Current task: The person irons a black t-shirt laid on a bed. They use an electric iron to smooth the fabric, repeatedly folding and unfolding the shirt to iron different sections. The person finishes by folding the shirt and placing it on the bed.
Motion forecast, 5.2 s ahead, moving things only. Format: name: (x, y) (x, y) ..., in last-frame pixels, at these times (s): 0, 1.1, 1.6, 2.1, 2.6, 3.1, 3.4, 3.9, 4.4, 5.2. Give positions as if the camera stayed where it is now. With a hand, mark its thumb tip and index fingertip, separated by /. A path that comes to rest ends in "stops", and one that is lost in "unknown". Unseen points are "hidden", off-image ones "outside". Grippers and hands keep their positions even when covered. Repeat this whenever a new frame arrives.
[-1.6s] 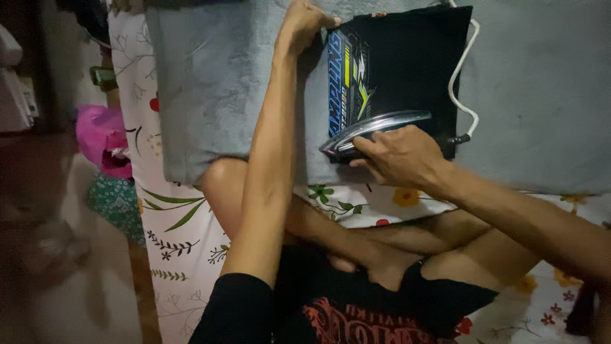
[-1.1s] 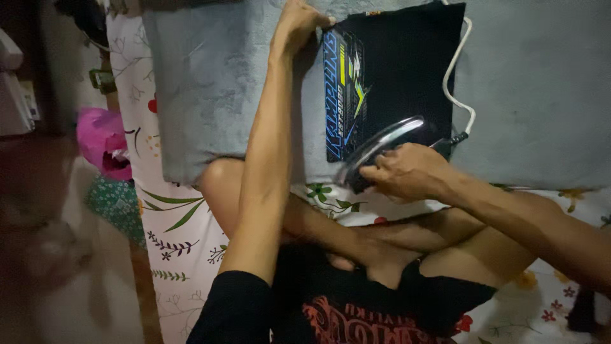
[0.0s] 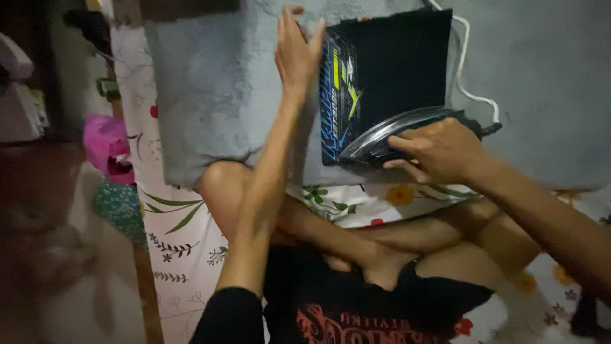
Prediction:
black printed t-shirt: (384, 84) (384, 84) (384, 84) (384, 84) (384, 84) (384, 84) (384, 84) (381, 96) (377, 126) (377, 58)
electric iron with white cord: (412, 139) (435, 82) (491, 60) (501, 81) (497, 114) (494, 128) (578, 51) (551, 77) stops
left hand: (324, 28)/(303, 17) (349, 84)/(329, 51) (351, 81)/(335, 46) (338, 79)/(320, 48) (356, 152)/(347, 141) (335, 154)/(328, 144) (340, 114)/(327, 115) (347, 142)/(342, 135) (363, 156)/(359, 137) (284, 62)/(293, 45)
right hand: (391, 169)/(393, 145) (393, 72)/(417, 64) (455, 34)/(475, 38) (447, 82)/(463, 66) (432, 135)/(455, 114) (462, 117)/(467, 99) outside/(604, 34) (574, 85)/(570, 76) (469, 153)/(476, 137) (460, 96)/(465, 88)

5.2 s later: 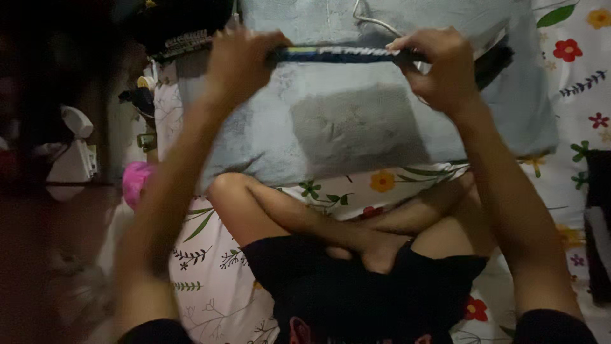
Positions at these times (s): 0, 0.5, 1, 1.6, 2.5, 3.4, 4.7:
black printed t-shirt: (342, 54) (343, 101) (340, 102) (346, 100) (341, 87) stops
electric iron with white cord: (482, 63) (482, 63) (482, 63) (482, 63) (463, 15) (337, 88) (310, 65)
left hand: (277, 57)/(283, 46) (295, 143)/(283, 133) (301, 139)/(296, 148) (341, 125)/(324, 98) (293, 61)/(293, 68) (292, 66)/(290, 72) (284, 62)/(284, 70)
right hand: (397, 65)/(397, 56) (394, 135)/(399, 123) (389, 131)/(400, 123) (369, 125)/(387, 97) (470, 33)/(484, 14) (344, 106)/(339, 91) (309, 75)/(314, 66)

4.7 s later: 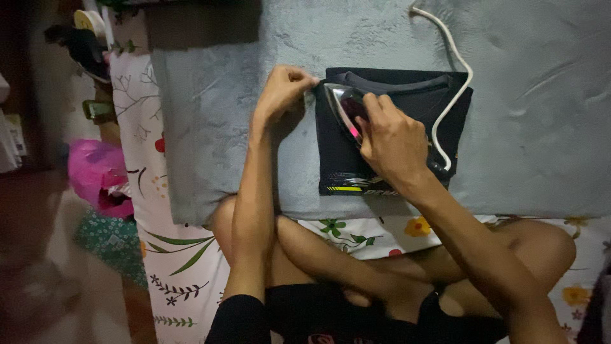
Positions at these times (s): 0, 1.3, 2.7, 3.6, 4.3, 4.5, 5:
electric iron with white cord: (377, 126) (392, 181) (485, 122) (443, 151) (442, 151) (431, 163) (399, 156)
left hand: (316, 74)/(315, 85) (317, 80)/(316, 88) (319, 83)/(319, 89) (385, 94)/(379, 83) (365, 84)/(355, 63) (339, 80)/(324, 66) (338, 73)/(323, 71)
right hand: (360, 117)/(371, 107) (388, 208)/(374, 184) (496, 99)/(518, 94) (430, 149)/(445, 140) (429, 151)/(442, 137) (414, 177)/(415, 155) (381, 173)/(383, 157)

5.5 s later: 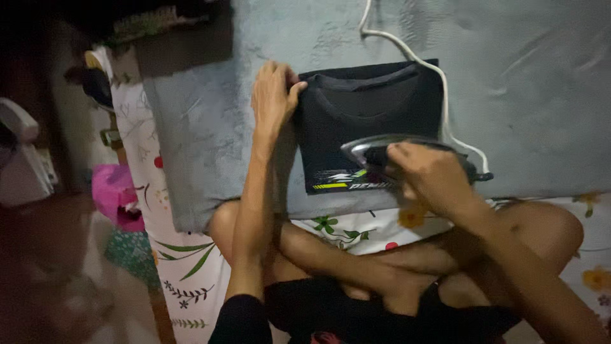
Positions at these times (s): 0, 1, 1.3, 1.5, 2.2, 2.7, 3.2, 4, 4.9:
electric iron with white cord: (411, 161) (451, 136) (461, 113) (489, 94) (473, 113) (439, 131) (378, 122) (334, 127) (324, 130)
left hand: (303, 84)/(291, 79) (378, 130)/(378, 96) (348, 138)/(334, 103) (348, 137)/(334, 102) (348, 134)/(334, 100) (345, 133)/(320, 100) (284, 94)/(280, 92) (289, 83)/(287, 86) (265, 77)/(267, 81)
right hand: (397, 172)/(392, 151) (456, 116)/(478, 105) (466, 90)/(484, 82) (489, 70)/(513, 63) (477, 96)/(493, 94) (445, 113)/(461, 101) (371, 114)/(384, 100) (313, 108)/(324, 98) (301, 116)/(309, 104)

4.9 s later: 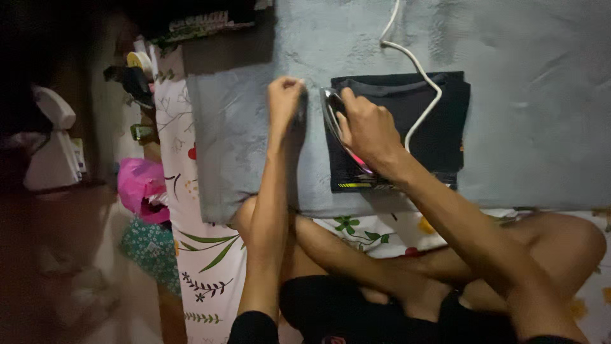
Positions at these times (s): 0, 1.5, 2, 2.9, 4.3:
black printed t-shirt: (397, 132) (397, 132) (397, 132) (400, 131) outside
electric iron with white cord: (356, 134) (549, 24) (549, 14) stops
left hand: (303, 80)/(304, 84) (352, 108)/(329, 86) (353, 106)/(326, 94) (353, 142)/(352, 142) outside
right hand: (340, 117)/(349, 106) outside (603, 9)/(585, 34) (446, 141)/(445, 130) outside

